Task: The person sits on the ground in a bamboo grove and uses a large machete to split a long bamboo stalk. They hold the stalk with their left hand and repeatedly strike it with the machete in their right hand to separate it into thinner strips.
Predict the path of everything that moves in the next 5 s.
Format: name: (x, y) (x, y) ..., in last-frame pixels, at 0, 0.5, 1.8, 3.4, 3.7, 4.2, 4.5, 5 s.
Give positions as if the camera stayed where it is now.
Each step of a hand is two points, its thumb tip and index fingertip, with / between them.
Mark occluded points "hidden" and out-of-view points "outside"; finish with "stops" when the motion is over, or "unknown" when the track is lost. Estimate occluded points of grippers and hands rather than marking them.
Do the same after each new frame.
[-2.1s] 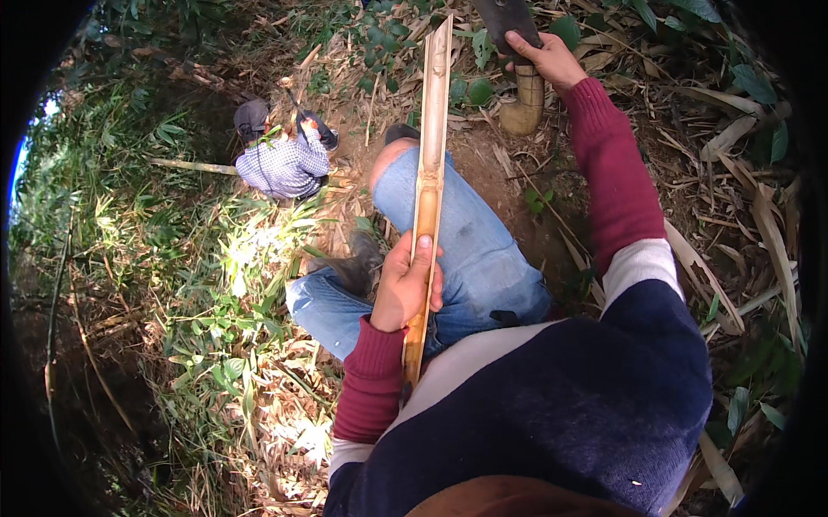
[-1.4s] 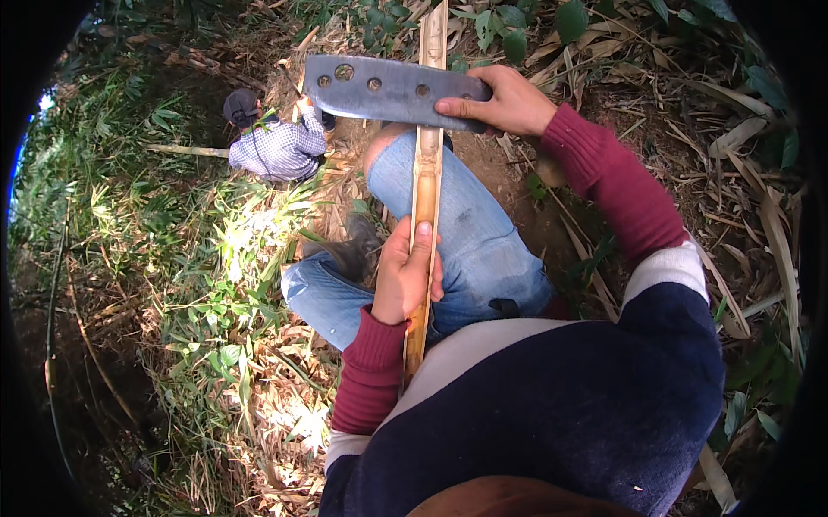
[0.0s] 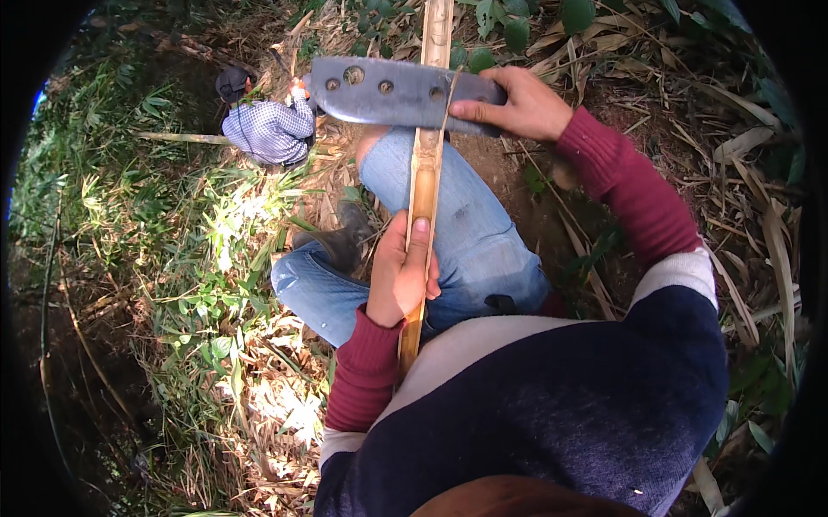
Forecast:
machete with holes in the blade: (431, 98) (433, 115) (447, 45) (425, 81) (446, 45) (430, 77) (441, 60) (435, 94)
right hand: (457, 113)/(475, 95) (455, 131)/(471, 113) (463, 65)/(488, 70) (448, 90)/(477, 76) (464, 64)/(485, 65) (448, 95)/(473, 72) (459, 76)/(483, 77) (456, 115)/(477, 96)

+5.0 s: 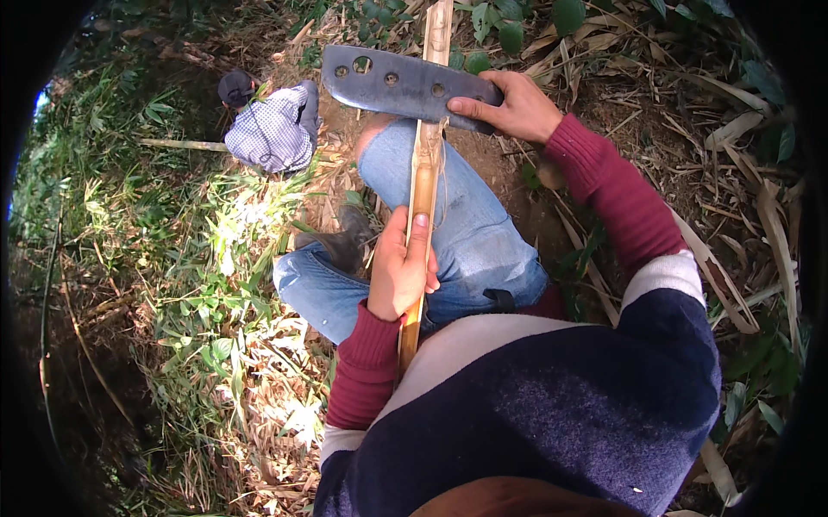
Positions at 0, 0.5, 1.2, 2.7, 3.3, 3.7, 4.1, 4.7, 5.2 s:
machete with holes in the blade: (433, 93) (440, 65) (428, 68) (424, 66) (422, 94) (424, 78) (427, 68) (443, 2) (449, 8)
right hand: (453, 110)/(473, 95) (455, 86)/(476, 91) (448, 82)/(472, 85) (441, 82)/(466, 80) (443, 110)/(470, 94) (443, 96)/(474, 87) (442, 90)/(476, 94) (460, 26)/(486, 32) (459, 20)/(485, 31)

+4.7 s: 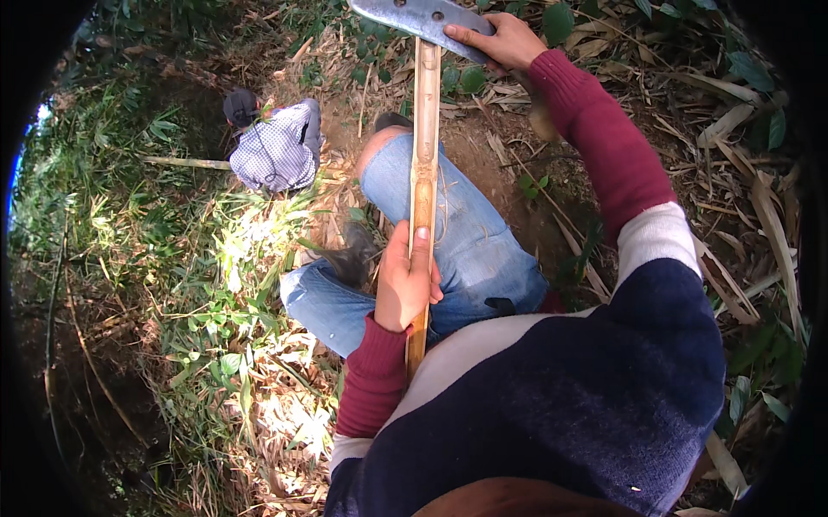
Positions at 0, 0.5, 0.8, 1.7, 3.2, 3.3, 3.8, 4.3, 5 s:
split bamboo strip: (423, 184) (421, 185) (421, 185) (419, 183) (423, 184) (422, 186) (421, 189) (423, 183) (342, 117)
machete with holes in the blade: (433, 21) (440, 27) (426, 47) (420, 42) (412, 50) (412, 41) (405, 105) (410, 94) (553, 37)
left hand: (423, 228)/(433, 242) (421, 229)/(432, 241) (421, 229)/(431, 243) (420, 227)/(428, 247) (422, 229)/(433, 247) (423, 229)/(431, 245) (422, 229)/(431, 248) (423, 228)/(432, 245) (350, 188)/(324, 160)
right hand: (450, 44)/(477, 48) (449, 38)/(475, 47) (446, 61)/(465, 59) (444, 45)/(471, 47) (430, 61)/(453, 48) (437, 50)/(461, 49) (425, 119)/(446, 103) (431, 114)/(455, 104) (550, 43)/(548, 42)

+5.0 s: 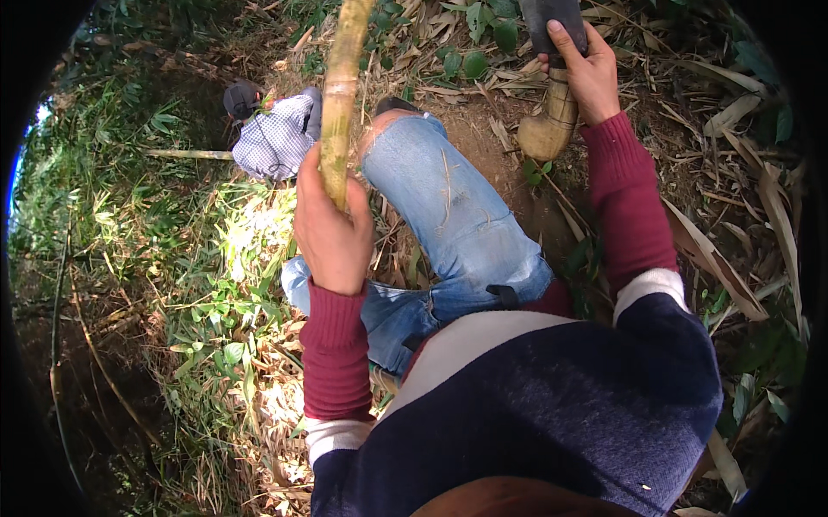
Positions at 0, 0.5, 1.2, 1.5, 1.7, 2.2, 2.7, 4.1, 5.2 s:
split bamboo strip: (338, 103) (233, 217) (348, 177) (386, 148) (414, 148) (412, 157) (419, 179) (419, 172) (404, 168)
machete with holes in the blade: (554, 21) (573, 89) (559, 30) (564, 47) (569, 44) (580, 32) (407, 147) (424, 100) (408, 120)
left hand: (348, 175)/(321, 147) (278, 247)/(264, 223) (359, 237)/(399, 240) (400, 225)/(401, 203) (417, 221)/(398, 194) (388, 211)/(438, 218) (410, 208)/(444, 231) (410, 210)/(442, 236) (399, 209)/(433, 231)
right hand: (551, 26)/(549, 25) (568, 38)/(560, 31) (563, 46)/(555, 38) (568, 53)/(552, 52) (571, 49)/(557, 47) (574, 44)/(565, 36) (451, 185)/(431, 132) (451, 128)/(446, 78) (444, 147)/(434, 96)

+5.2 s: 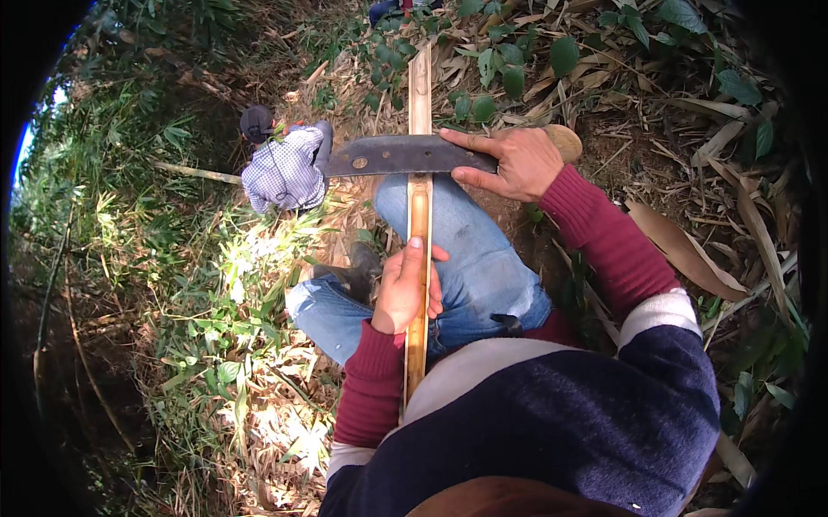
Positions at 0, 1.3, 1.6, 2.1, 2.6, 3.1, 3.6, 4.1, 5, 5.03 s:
split bamboo strip: (419, 198) (424, 199) (424, 200) (421, 200) (428, 220) (429, 195) (430, 197) (428, 199) (427, 194) (432, 193)
machete with holes in the blade: (427, 154) (420, 151) (425, 106) (427, 28) (419, 195) (432, 105) (437, 79) (418, 167) (424, 21) (443, 15)
right hand: (458, 179)/(450, 133) (453, 179)/(445, 133) (448, 134)/(449, 98) (440, 47)/(456, 31) (448, 224)/(467, 171) (454, 131)/(488, 106) (465, 106)/(486, 92) (444, 194)/(473, 149) (444, 41)/(473, 42) (453, 38)/(481, 42)

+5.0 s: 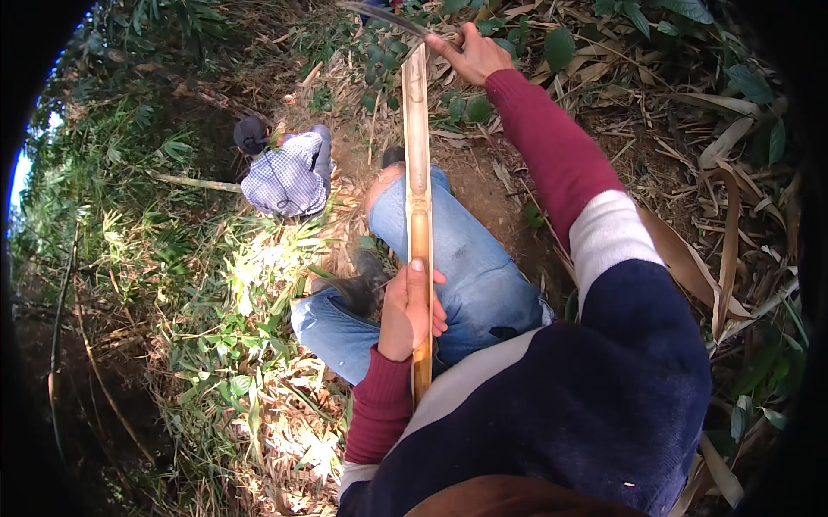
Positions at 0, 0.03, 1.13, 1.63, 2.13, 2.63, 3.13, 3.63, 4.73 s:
machete with holes in the blade: (406, 25) (426, 17) (402, 79) (415, 163) (409, 106) (423, 82) (418, 119) (429, 78) (398, 62)
right hand: (429, 46)/(461, 42) (439, 41)/(470, 42) (421, 102)/(456, 78) (448, 191)/(474, 152) (430, 132)/(465, 100) (449, 111)/(477, 97) (441, 144)/(476, 116) (465, 113)/(492, 106) (412, 82)/(452, 70)

